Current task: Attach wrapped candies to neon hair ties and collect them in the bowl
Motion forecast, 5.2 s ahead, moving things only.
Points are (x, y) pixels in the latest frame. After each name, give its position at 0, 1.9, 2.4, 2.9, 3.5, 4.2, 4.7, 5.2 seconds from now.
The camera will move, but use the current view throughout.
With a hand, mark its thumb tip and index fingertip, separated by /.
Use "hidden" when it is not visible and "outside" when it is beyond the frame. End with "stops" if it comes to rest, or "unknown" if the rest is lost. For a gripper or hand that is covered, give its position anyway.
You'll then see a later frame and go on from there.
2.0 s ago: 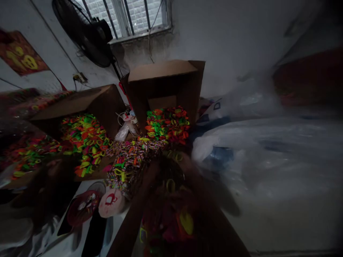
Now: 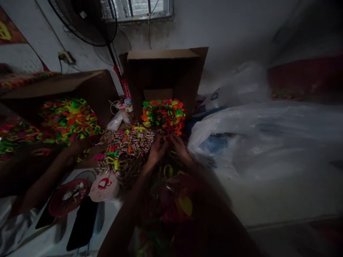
pink hair tie: (168, 136) hidden hidden (178, 170) stops
yellow hair tie: hidden hidden hidden (170, 150) (170, 142) (171, 142) (171, 142) (167, 145)
right hand: (171, 138)/(168, 136) (173, 138)/(170, 144) unknown

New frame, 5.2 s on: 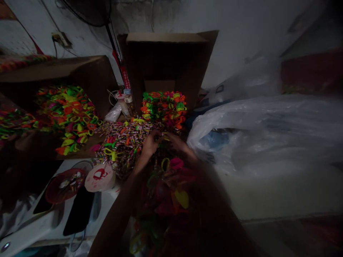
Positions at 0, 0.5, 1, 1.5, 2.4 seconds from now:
left hand: (163, 136)/(162, 136) (163, 136)/(163, 135) (165, 137)/(167, 136) stops

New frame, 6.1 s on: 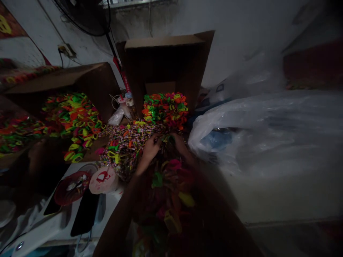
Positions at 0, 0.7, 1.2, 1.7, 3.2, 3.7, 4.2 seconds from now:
left hand: (161, 139)/(164, 136) (166, 138)/(166, 135) (164, 139)/(168, 138) (164, 140)/(167, 141) (164, 141)/(163, 144) (164, 148)/(166, 147) (160, 153)/(163, 150)
right hand: (172, 137)/(166, 136) (173, 134)/(168, 136) (171, 134)/(167, 139) (170, 134)/(167, 140) (173, 131)/(168, 131) (166, 143)/(162, 142) (166, 141)/(166, 138)

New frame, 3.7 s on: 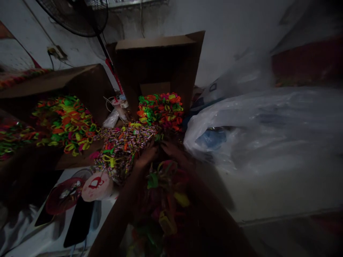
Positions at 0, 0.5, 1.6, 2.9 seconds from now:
left hand: (159, 150)/(162, 148) (156, 154)/(159, 152) (157, 136)/(157, 136) (165, 143)/(164, 141)

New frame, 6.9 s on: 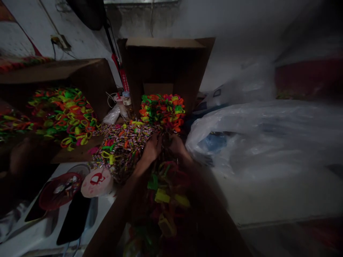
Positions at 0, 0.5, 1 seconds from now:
right hand: (163, 142)/(162, 137) (166, 138)/(162, 135) (165, 135)/(161, 135)

